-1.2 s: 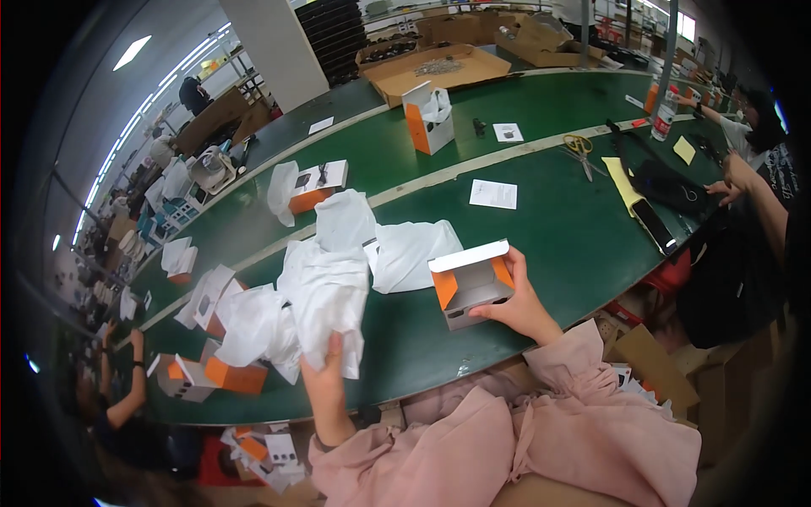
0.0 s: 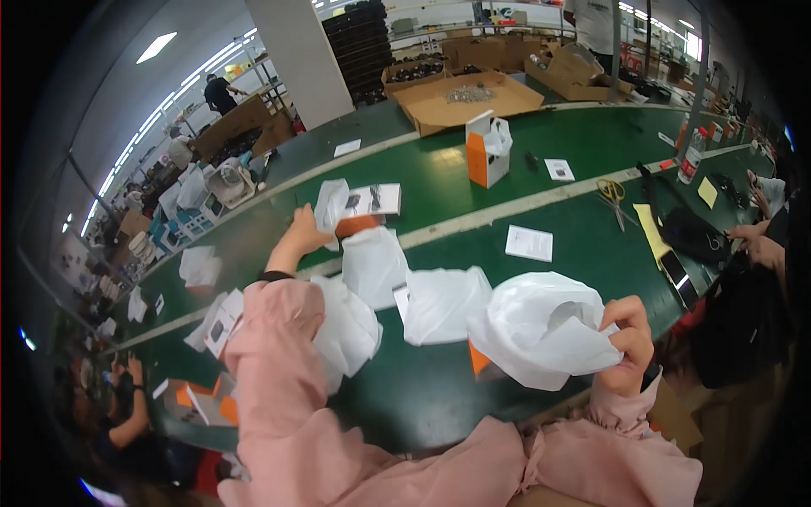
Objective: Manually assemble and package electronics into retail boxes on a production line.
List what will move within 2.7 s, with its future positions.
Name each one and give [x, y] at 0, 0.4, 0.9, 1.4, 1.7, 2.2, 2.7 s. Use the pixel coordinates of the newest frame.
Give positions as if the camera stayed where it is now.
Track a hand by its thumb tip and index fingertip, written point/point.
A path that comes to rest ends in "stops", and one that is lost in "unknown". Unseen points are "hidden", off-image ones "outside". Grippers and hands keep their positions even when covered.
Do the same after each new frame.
white foam pouch: [542, 330] [534, 305] [539, 307] [546, 288] [594, 280] [572, 300] [536, 329]
orange and white retail box with foam wrap: [364, 209] [380, 201] [376, 168] [330, 111] [295, 250] [321, 323] hidden
small white instruction booklet: [355, 202] [367, 198] [370, 191] [375, 183] [404, 201] stops
bundled black cable: [375, 198] [387, 190] [418, 184] [437, 191] stops
left hand: [336, 241]/[308, 203] [356, 245]/[357, 191] [347, 191]/[356, 150] [304, 155]/[290, 99] [305, 311]/[246, 251] [331, 212]/[295, 205] [348, 231]/[324, 224]
right hand: [583, 357]/[597, 353] [572, 312]/[583, 309] [572, 310]/[587, 312] [581, 297]/[593, 296] [635, 297]/[642, 261] [619, 304]/[620, 308] [581, 367]/[560, 367]

